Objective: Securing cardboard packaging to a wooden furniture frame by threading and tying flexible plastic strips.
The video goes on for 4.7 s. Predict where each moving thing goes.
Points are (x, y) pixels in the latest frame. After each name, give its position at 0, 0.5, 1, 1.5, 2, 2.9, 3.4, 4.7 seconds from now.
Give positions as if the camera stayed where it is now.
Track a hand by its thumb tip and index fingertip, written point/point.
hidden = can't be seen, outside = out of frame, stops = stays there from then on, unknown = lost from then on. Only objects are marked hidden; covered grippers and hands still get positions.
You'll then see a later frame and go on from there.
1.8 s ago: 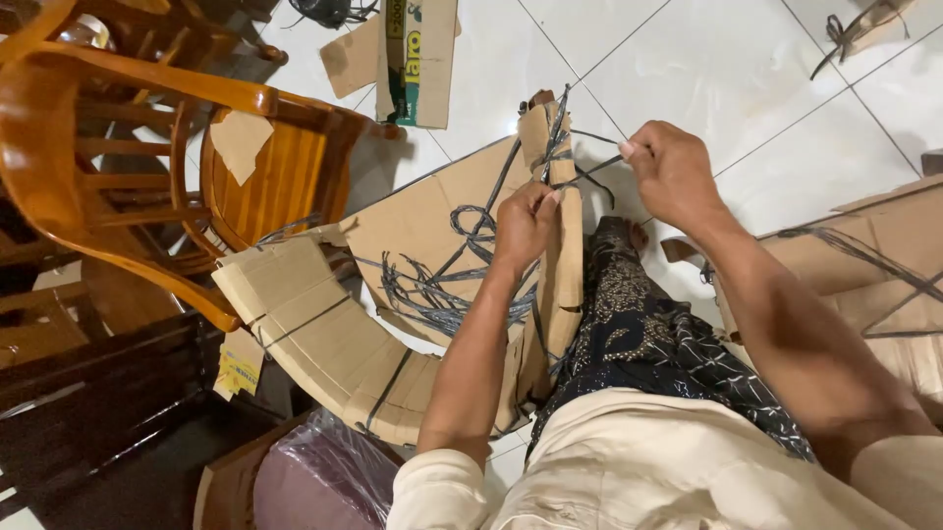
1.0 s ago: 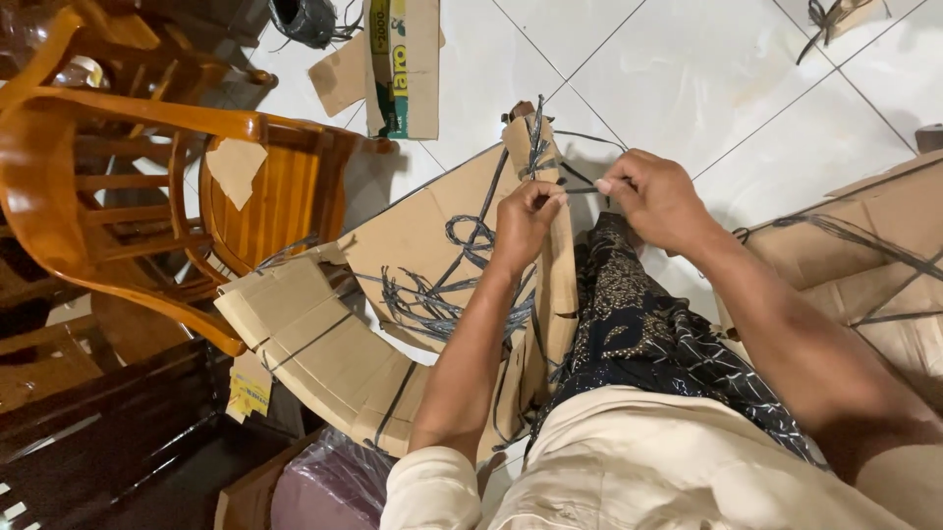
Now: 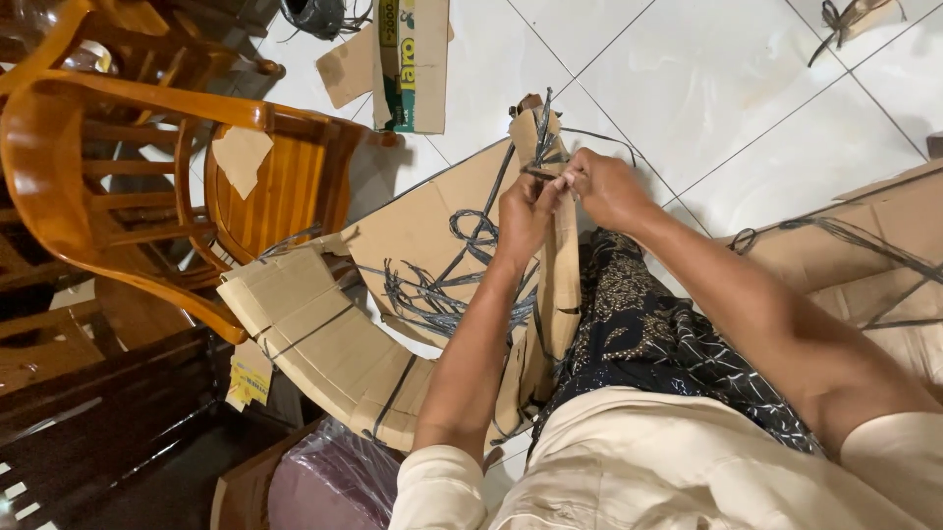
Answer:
dark grey plastic strip: (551, 175) (544, 168) (548, 170) (547, 180) (553, 183) (561, 207) (562, 205) (565, 198)
left hand: (555, 183)/(554, 192) (551, 173)/(549, 179) (562, 189)/(543, 160) (559, 199)/(538, 161) (557, 198)/(551, 178) (564, 216)/(556, 208) (556, 219)/(554, 217) (564, 251)/(546, 228)
right hand: (570, 180)/(571, 186) (559, 184)/(559, 172) (564, 181)/(556, 178) (561, 190)/(559, 186) (563, 189)/(568, 191) (567, 204)/(563, 207) (564, 197)/(565, 193) (562, 240)/(575, 202)

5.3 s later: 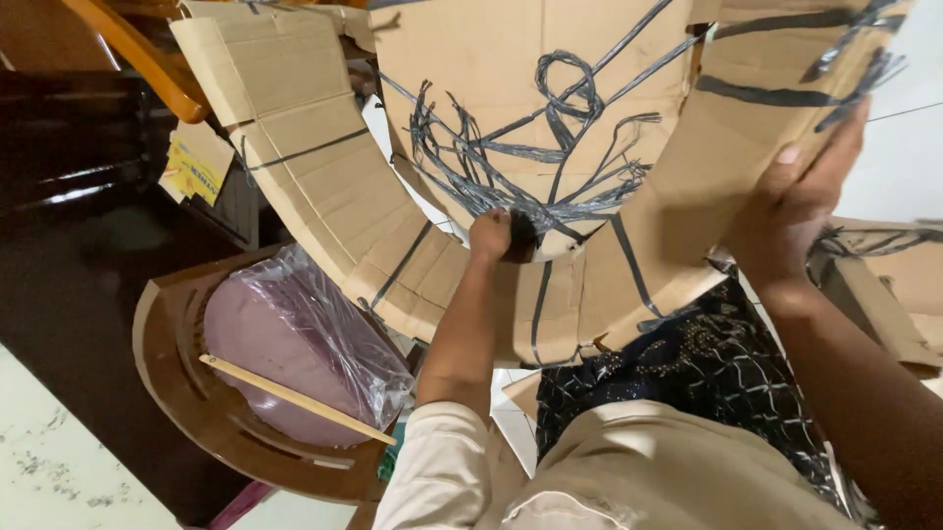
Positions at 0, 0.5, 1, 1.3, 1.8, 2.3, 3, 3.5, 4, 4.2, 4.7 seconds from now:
dark grey plastic strip: hidden hidden hidden (522, 211) (466, 194) (444, 232) (657, 259) (681, 118) (698, 128) (666, 141) (728, 159)
left hand: (505, 210)/(503, 212) (489, 188)/(493, 187) (543, 220)/(542, 235) (521, 205)/(523, 232) (397, 152)/(441, 160) (182, 229)/(221, 213) (650, 283)/(664, 255) (612, 130)/(615, 145) (631, 150)/(621, 157) (638, 153)/(627, 155) (616, 156)/(604, 163)
right hand: (799, 145)/(860, 90) (767, 140)/(793, 111) (788, 140)/(813, 112) (793, 152)/(851, 98) (745, 188)/(838, 136) (651, 248)/(650, 279) (662, 255)/(662, 262) (867, 161)/(841, 178) (765, 143)/(764, 113) (699, 174)/(693, 144) (768, 183)/(756, 199)

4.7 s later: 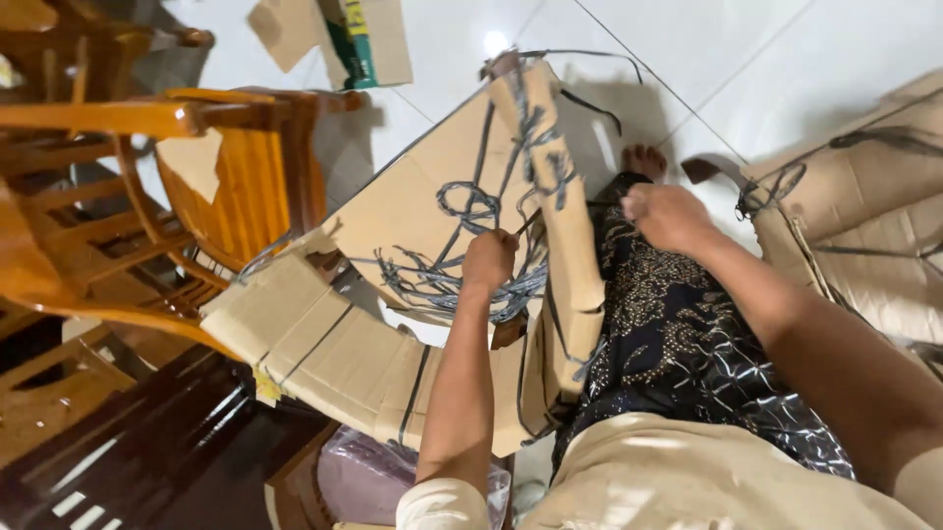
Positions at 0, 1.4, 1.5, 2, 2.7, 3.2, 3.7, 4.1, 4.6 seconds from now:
dark grey plastic strip: (592, 203) (590, 232) (553, 210) (583, 231) (572, 248) (565, 238) (551, 231) (552, 233) (570, 258)
left hand: (514, 243)/(513, 249) (563, 245)/(564, 237) (519, 244)/(519, 235) (484, 254)/(488, 248) (574, 245)/(581, 232) (572, 240)/(573, 253) (549, 224)/(549, 245) (536, 228)/(548, 239) (570, 274)/(558, 259)
right hand: (625, 210)/(631, 221) (595, 253)/(584, 234) (612, 244)/(602, 214) (638, 225)/(627, 209) (590, 272)/(579, 255) (583, 240)/(567, 215) (571, 256)/(556, 239) (573, 250)/(575, 248) (582, 262)/(574, 264)

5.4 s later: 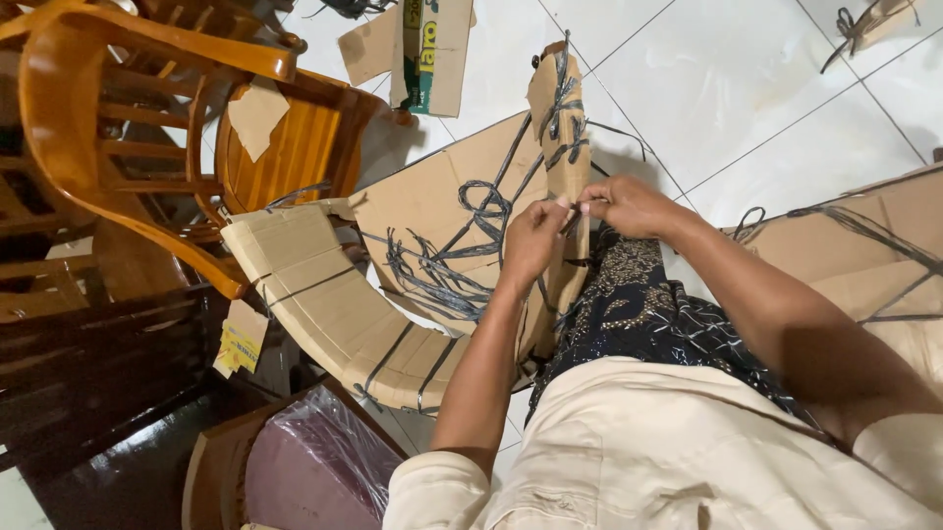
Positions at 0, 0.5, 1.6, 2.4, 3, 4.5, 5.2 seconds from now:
dark grey plastic strip: (575, 211) (578, 198) (594, 193) (575, 184) (568, 175) (572, 186) (577, 191)
left hand: (567, 208)/(569, 217) (573, 204)/(576, 224) (589, 199)/(589, 189) (578, 193)/(582, 189) (575, 194)/(561, 173) (571, 197)/(566, 181) (575, 199)/(570, 208)
right hand: (586, 213)/(579, 220) (581, 202)/(579, 206) (613, 193)/(615, 198) (591, 184)/(587, 185) (579, 192)/(581, 190) stops

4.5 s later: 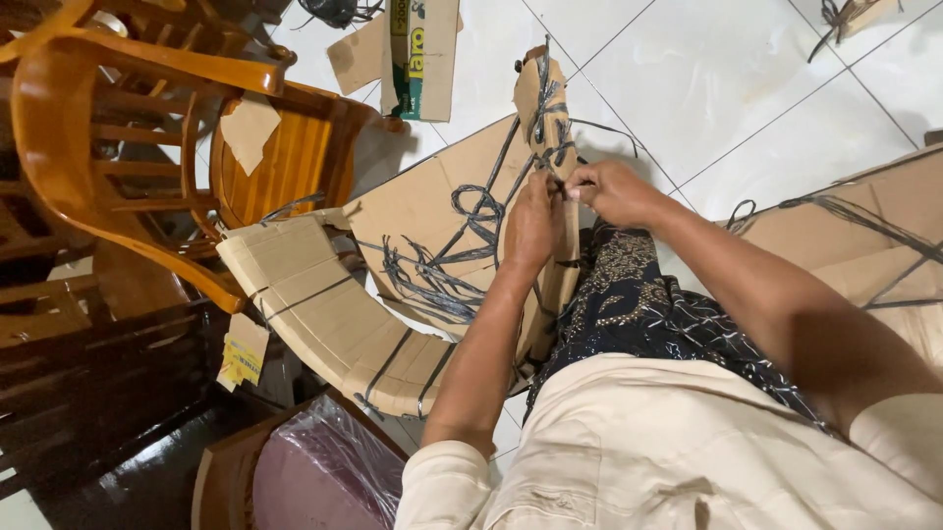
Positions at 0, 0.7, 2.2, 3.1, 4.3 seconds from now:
dark grey plastic strip: hidden hidden hidden (501, 265) (460, 272)
left hand: (560, 198)/(554, 182) (564, 200)/(559, 209) (521, 310)/(519, 308) (507, 277)/(505, 270) (463, 288)/(470, 292)
right hand: (570, 197)/(570, 197) (573, 194)/(571, 191) (528, 255)/(525, 255) (530, 255)/(525, 255) (456, 262)/(457, 271)

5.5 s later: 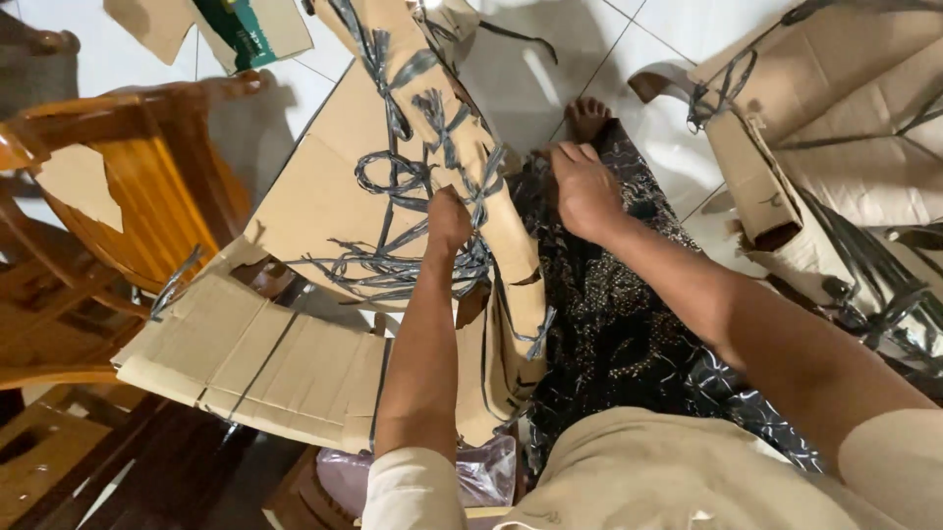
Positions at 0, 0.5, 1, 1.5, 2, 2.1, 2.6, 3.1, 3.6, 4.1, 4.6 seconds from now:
dark grey plastic strip: (519, 171) (510, 170) (445, 233) (428, 302) (475, 292) (481, 293) (510, 225) (518, 223) (521, 234) (516, 222) (500, 227)
left hand: (458, 200)/(462, 199) (463, 205)/(466, 210) (373, 304)/(378, 310) (399, 400)/(405, 403) (634, 280)/(619, 278) (620, 275)/(609, 269) (520, 236)/(510, 213) (511, 234)/(505, 228) (528, 235)/(531, 222) (526, 236)/(527, 234) (491, 228)/(497, 241)
right hand: (554, 180)/(544, 165) (529, 177)/(521, 181) (563, 161)/(572, 175) (551, 232)/(570, 236) (504, 304)/(505, 302) (504, 308)/(511, 311) (511, 238)/(509, 245) (536, 265)/(565, 272) (512, 250)/(553, 242) (516, 238)/(507, 212) (508, 249)/(502, 233)

